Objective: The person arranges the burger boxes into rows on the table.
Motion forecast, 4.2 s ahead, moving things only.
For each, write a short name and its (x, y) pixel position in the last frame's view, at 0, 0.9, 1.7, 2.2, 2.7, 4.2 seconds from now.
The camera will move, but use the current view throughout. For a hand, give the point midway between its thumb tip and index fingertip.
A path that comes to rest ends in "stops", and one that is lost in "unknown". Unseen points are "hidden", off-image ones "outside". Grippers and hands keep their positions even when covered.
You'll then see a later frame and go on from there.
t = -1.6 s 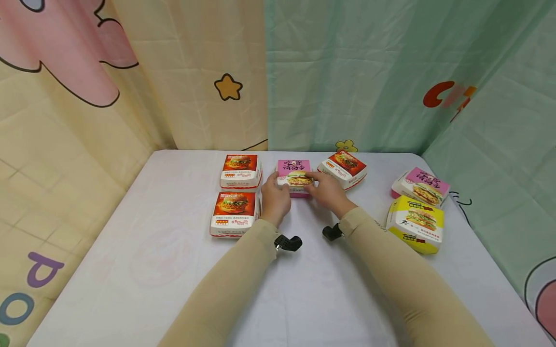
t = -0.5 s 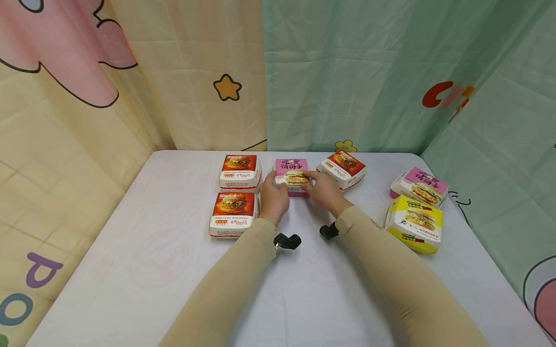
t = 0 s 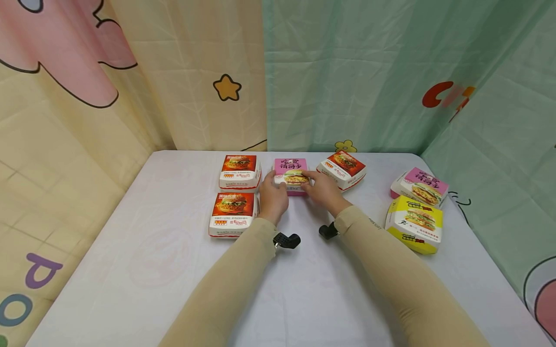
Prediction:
left hand: (277, 175) (276, 175) (275, 174) (281, 171) (297, 169) (329, 170)
right hand: (300, 179) (299, 178) (302, 177) (306, 177) (313, 179) (340, 174)

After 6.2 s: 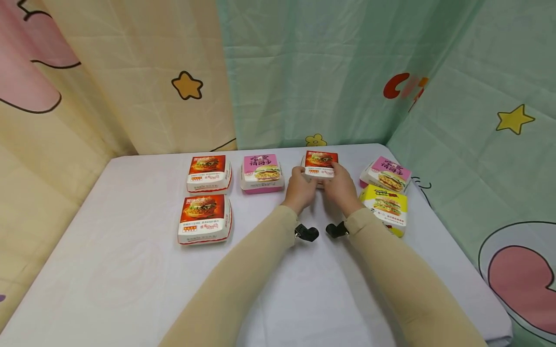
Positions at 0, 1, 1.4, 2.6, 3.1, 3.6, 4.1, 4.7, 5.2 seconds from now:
red and white burger box: (320, 168) (324, 170) (315, 177) (283, 208) (275, 214) (273, 214) stops
left hand: (308, 173) (310, 175) (301, 182) (269, 208) (260, 214) stops
right hand: (326, 171) (332, 175) (328, 181) (296, 209) (289, 215) (285, 214) stops

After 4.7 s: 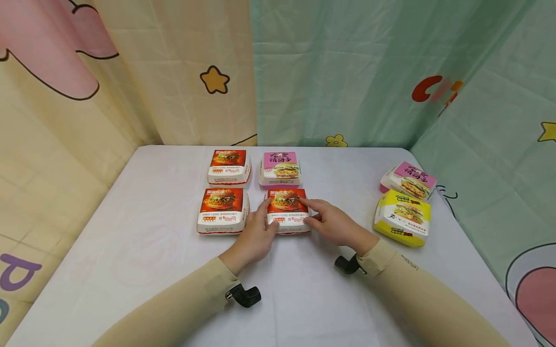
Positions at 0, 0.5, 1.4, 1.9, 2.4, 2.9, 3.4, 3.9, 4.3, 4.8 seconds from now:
left hand: (273, 209) (272, 209) (271, 210) (271, 210) (271, 211) (271, 210) (273, 209) (283, 207) (307, 208) (342, 208)
right hand: (300, 211) (298, 210) (299, 210) (299, 209) (298, 210) (298, 210) (300, 208) (313, 203) (338, 198) (382, 196)

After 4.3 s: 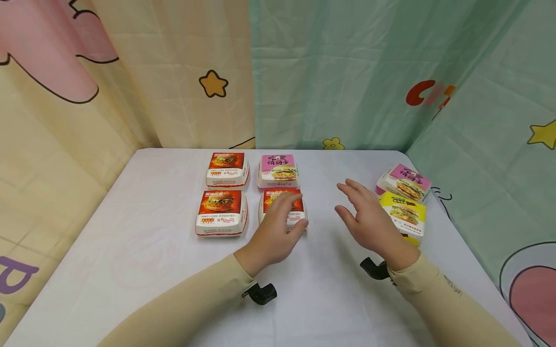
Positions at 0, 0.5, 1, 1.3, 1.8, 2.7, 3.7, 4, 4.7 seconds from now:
left hand: (304, 209) (339, 209) (369, 210) (382, 214) (381, 214) (380, 215) stops
right hand: (335, 199) (378, 197) (409, 201) (413, 204) (414, 209) (408, 215) stops

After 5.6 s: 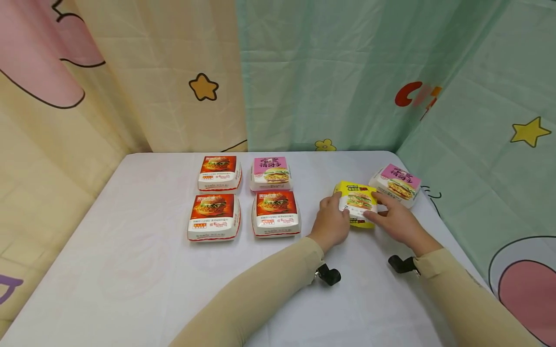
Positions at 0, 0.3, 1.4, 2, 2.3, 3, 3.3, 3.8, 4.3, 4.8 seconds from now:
yellow burger box: (356, 204) (351, 200) (332, 185) (329, 182) (328, 182) (329, 182) (328, 181) (324, 179) (322, 177) (321, 176)
left hand: (344, 201) (339, 198) (322, 188) (328, 185) (324, 184) (319, 183) (315, 181) (312, 179) (309, 176) (308, 175)
right hand: (367, 203) (361, 202) (342, 187) (340, 182) (339, 181) (339, 182) (338, 181) (336, 180) stops

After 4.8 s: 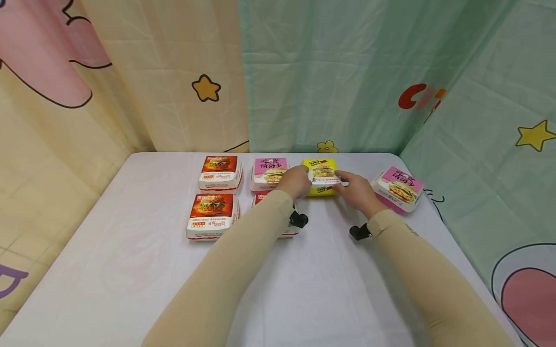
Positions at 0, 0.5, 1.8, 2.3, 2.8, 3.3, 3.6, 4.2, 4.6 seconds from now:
left hand: (308, 176) (306, 175) (305, 175) (305, 175) (306, 173) (301, 176) (300, 175) (322, 175) (339, 183)
right hand: (333, 179) (332, 178) (331, 177) (331, 176) (337, 174) (331, 179) (335, 181) (378, 180) (403, 183)

